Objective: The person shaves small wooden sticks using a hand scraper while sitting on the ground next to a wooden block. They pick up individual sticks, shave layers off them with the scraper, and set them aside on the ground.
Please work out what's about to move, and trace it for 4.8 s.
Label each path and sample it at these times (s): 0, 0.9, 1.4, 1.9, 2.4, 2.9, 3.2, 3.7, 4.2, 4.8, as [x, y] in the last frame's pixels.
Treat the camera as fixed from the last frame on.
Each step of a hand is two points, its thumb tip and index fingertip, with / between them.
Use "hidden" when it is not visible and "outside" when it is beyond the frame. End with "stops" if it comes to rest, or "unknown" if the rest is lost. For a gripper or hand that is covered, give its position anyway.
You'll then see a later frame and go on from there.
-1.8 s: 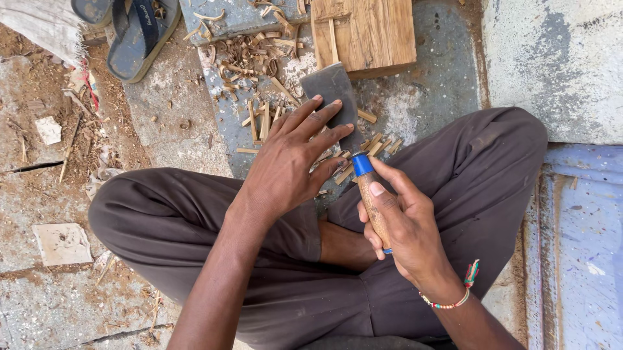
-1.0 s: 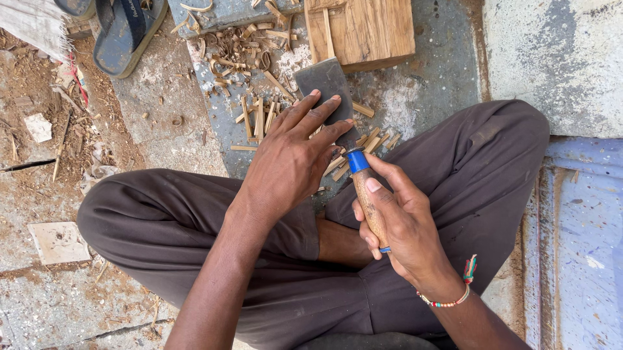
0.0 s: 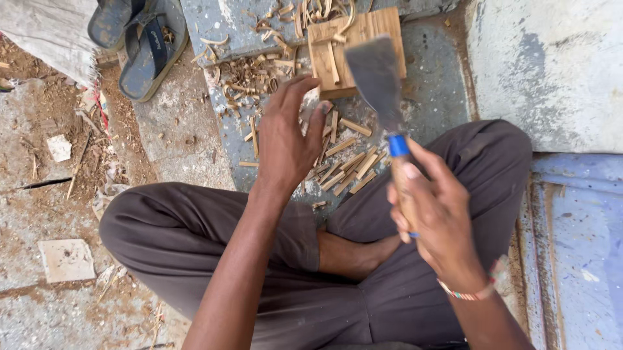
metal scraper with wooden handle and blue collar: [392, 128] [499, 180] [505, 188] stops
small wooden stick: [333, 62] [273, 107] hidden hidden hidden hidden hidden hidden hidden hidden
left hand: [319, 108]/[312, 84] [272, 111]/[280, 100] [254, 137]/[256, 127] [305, 140]/[311, 128] [310, 142]/[316, 135] [333, 140]/[327, 128] [331, 137]/[323, 120] [299, 140]/[304, 131] [315, 152]/[323, 147] [337, 147]/[341, 149]
right hand: [408, 171]/[404, 144] [481, 207]/[499, 204] [483, 214]/[502, 223] [484, 217]/[506, 232] [482, 216]/[501, 225] stops

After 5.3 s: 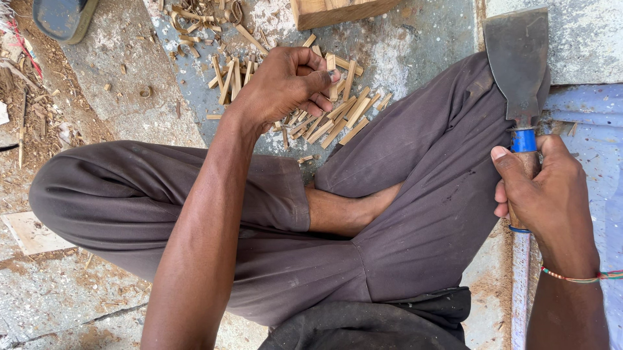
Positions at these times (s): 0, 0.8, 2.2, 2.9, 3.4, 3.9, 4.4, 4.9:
metal scraper with wooden handle and blue collar: [523, 122] [523, 122] [511, 119] [513, 118] [514, 118] [398, 98] [342, 87] [342, 88]
small wooden stick: [332, 75] [331, 71] outside outside outside outside outside outside
left hand: [338, 77]/[328, 80] [329, 82]/[325, 73] outside outside outside outside outside [319, 23]/[308, 0]
right hand: [495, 151]/[512, 161] [495, 152]/[512, 161] [486, 149]/[499, 158] [487, 147]/[502, 157] [488, 148]/[501, 156] [409, 159]/[407, 115] [358, 126]/[354, 94] [356, 125]/[352, 96]

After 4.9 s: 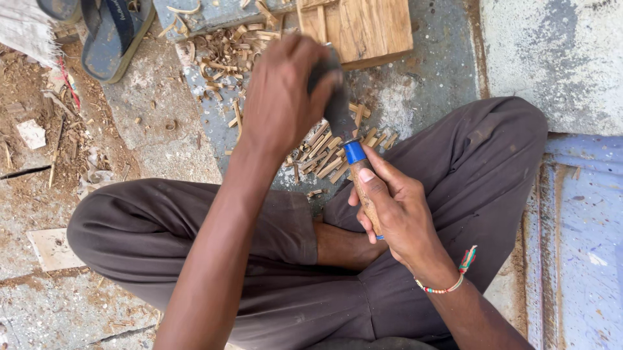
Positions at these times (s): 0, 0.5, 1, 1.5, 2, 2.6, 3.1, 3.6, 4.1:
metal scraper with wooden handle and blue collar: [350, 138] [351, 141] [342, 88] [397, 96] [430, 101] [437, 127] [417, 137] stops
left hand: [330, 81]/[320, 63] [325, 144]/[343, 111] [319, 89]/[338, 50] [340, 23]/outside [300, 24]/[293, 23] [319, 18]/[323, 27] [322, 3]/[318, 5] [252, 28]/[254, 29] [293, 19]/[296, 13]
right hand: [363, 173]/[360, 143] [364, 178]/[361, 151] [350, 120]/[343, 94] unknown

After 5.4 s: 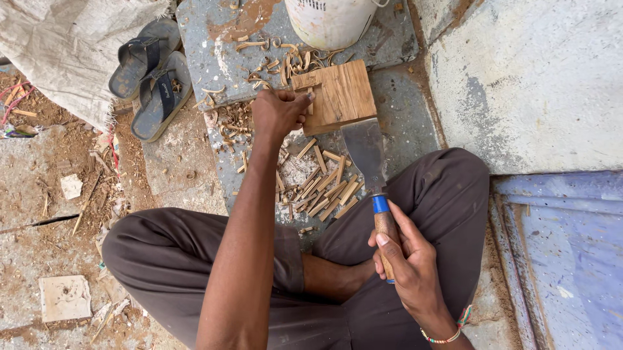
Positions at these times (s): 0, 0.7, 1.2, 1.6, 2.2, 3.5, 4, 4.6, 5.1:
metal scraper with wooden handle and blue collar: [378, 192] [372, 190] [369, 189] [333, 181] [331, 180] [334, 179] [335, 190] [331, 160] [335, 176]
left hand: [307, 98]/[302, 105] [312, 102]/[306, 98] [306, 102]/[301, 110] [310, 106]/[299, 111] [313, 107]/[303, 113] [321, 178]/[325, 156] [316, 195]/[322, 164] [316, 170]/[322, 140] [322, 183]/[327, 154]
right hand: [380, 237]/[386, 202] [376, 236]/[382, 202] [377, 233]/[377, 197] [344, 216]/[343, 188] [344, 213]/[342, 187] [355, 204]/[351, 185] [352, 223]/[347, 199] [344, 190]/[340, 164] [350, 205]/[346, 182]

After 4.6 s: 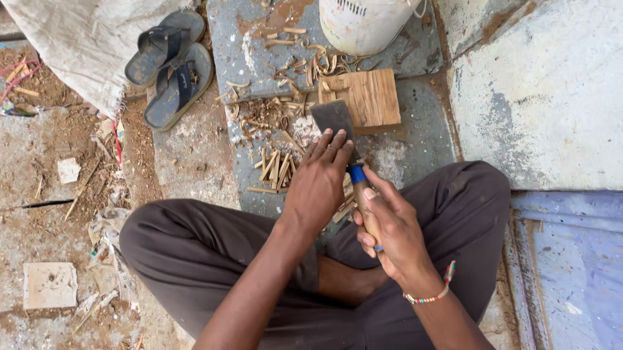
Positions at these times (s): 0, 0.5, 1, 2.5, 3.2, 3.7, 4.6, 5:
metal scraper with wooden handle and blue collar: [353, 163] [357, 179] [349, 167] [462, 208] [462, 208] [455, 208] [360, 189] [354, 184]
small wooden stick: [333, 95] [333, 95] [333, 95] hidden hidden [325, 112] [338, 107] [338, 107]
left hand: [336, 173]/[345, 142] [342, 186]/[350, 157] [331, 175]/[344, 146] [329, 102]/[334, 95] [317, 98]/[321, 92] [317, 100]/[317, 96] [342, 201]/[358, 174] [341, 195]/[355, 172]
right hand: [368, 194]/[362, 168] [372, 210]/[366, 187] [362, 188]/[358, 170] [471, 251]/[470, 218] [471, 249]/[470, 217] [460, 252]/[464, 218] [376, 222]/[369, 196] [369, 213]/[363, 190]

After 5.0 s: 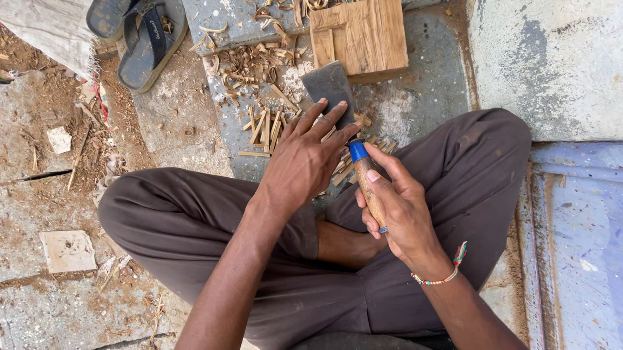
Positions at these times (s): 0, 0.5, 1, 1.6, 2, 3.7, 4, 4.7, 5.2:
metal scraper with wooden handle and blue collar: [353, 139] [355, 143] [354, 104] [355, 128] [348, 96] hidden hidden [459, 141] [462, 152]
small wooden stick: [331, 45] [331, 45] [331, 45] [331, 45] hidden [271, 86] [277, 90] hidden hidden
left hand: [339, 153]/[355, 125] [341, 156]/[357, 130] [339, 111]/[361, 85] [340, 138]/[357, 110] [331, 109]/[350, 86] [287, 77]/[292, 75] [287, 88]/[295, 78] [274, 88]/[274, 71] [265, 106]/[266, 91]
right hand: [370, 172]/[363, 145] [372, 171]/[362, 150] [369, 132]/[362, 108] [373, 157]/[363, 135] [365, 128]/[358, 110] unknown

